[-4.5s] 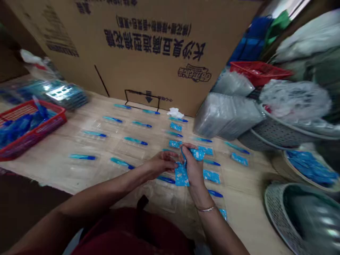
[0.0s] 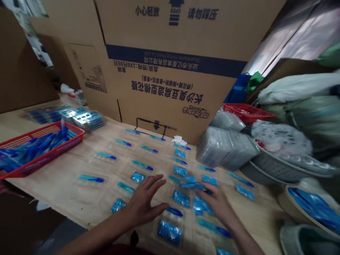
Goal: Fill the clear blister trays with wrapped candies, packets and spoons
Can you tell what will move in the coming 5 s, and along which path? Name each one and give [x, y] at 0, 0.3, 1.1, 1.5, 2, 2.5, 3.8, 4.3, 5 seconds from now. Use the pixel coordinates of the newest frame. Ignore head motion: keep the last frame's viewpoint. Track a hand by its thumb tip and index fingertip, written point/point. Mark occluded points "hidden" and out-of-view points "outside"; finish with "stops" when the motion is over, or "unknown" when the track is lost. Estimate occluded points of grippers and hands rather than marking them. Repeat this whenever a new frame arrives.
bunch of blue packets: [198, 195] [162, 196] [170, 184] [172, 188] [177, 182] [148, 190] [107, 174] [146, 182] [144, 177]
blue packet: hidden [149, 184] [150, 157] stops
blue packet: hidden hidden hidden [157, 154] [155, 145] stops
left hand: [164, 202]/[166, 181] [152, 175]/[148, 177] [148, 157]/[152, 155] [157, 152]/[154, 148] [162, 154]/[161, 149] [147, 189]/[145, 181] [102, 182]/[101, 176] [119, 150]/[119, 146] [145, 170]/[146, 167]
right hand: [190, 183]/[189, 181] [153, 184]/[156, 191] [163, 175]/[166, 184] [163, 171]/[165, 177] [172, 165]/[172, 171] [145, 176]/[146, 181] [105, 161]/[105, 164] [133, 168]/[135, 170] [148, 158]/[144, 158]

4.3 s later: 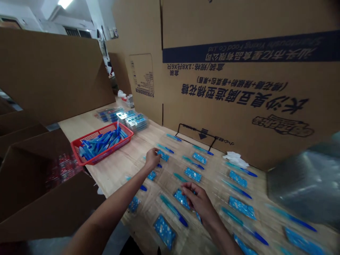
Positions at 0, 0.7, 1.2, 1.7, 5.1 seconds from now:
bunch of blue packets: [198, 211] [194, 201] [241, 242] hidden hidden
left hand: [161, 155]/[161, 152] [194, 193]/[195, 187] [174, 139]/[175, 138] [184, 150]/[182, 143] unknown
right hand: [181, 186]/[181, 188] [201, 180]/[192, 174] [247, 213]/[230, 209] outside unknown

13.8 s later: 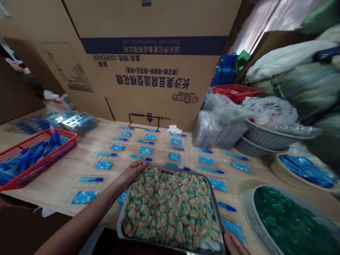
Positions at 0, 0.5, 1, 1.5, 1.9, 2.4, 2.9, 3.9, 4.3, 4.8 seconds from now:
striped candy piece: hidden hidden hidden [169, 197] [167, 202] hidden hidden [170, 190] [168, 195] [170, 198]
left hand: [150, 164]/[151, 165] [155, 168]/[156, 167] [161, 185]/[163, 187] [171, 197]/[168, 193] [171, 203]/[169, 200] [171, 208]/[167, 203] [169, 201]/[165, 195] [169, 196]/[166, 192] [172, 205]/[171, 194] [173, 204]/[177, 198]

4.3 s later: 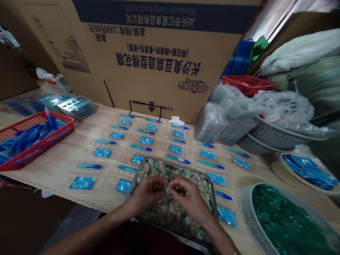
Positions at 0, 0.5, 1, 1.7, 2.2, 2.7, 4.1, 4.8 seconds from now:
striped candy piece: [167, 189] [170, 193] [172, 185] [172, 185] [234, 148] [229, 154] [230, 157] [230, 157]
left hand: [170, 198]/[170, 186] [172, 197]/[175, 191] [170, 181]/[167, 178] [172, 188]/[165, 185] [167, 183]/[165, 176] [163, 182]/[160, 175] [168, 184]/[164, 183] [167, 195]/[166, 192]
right hand: [170, 190]/[169, 190] [170, 192]/[170, 192] [169, 192]/[174, 193] [171, 190]/[165, 180] [235, 142]/[234, 143] [229, 143]/[230, 142] [180, 179]/[173, 179] [166, 188]/[164, 190]

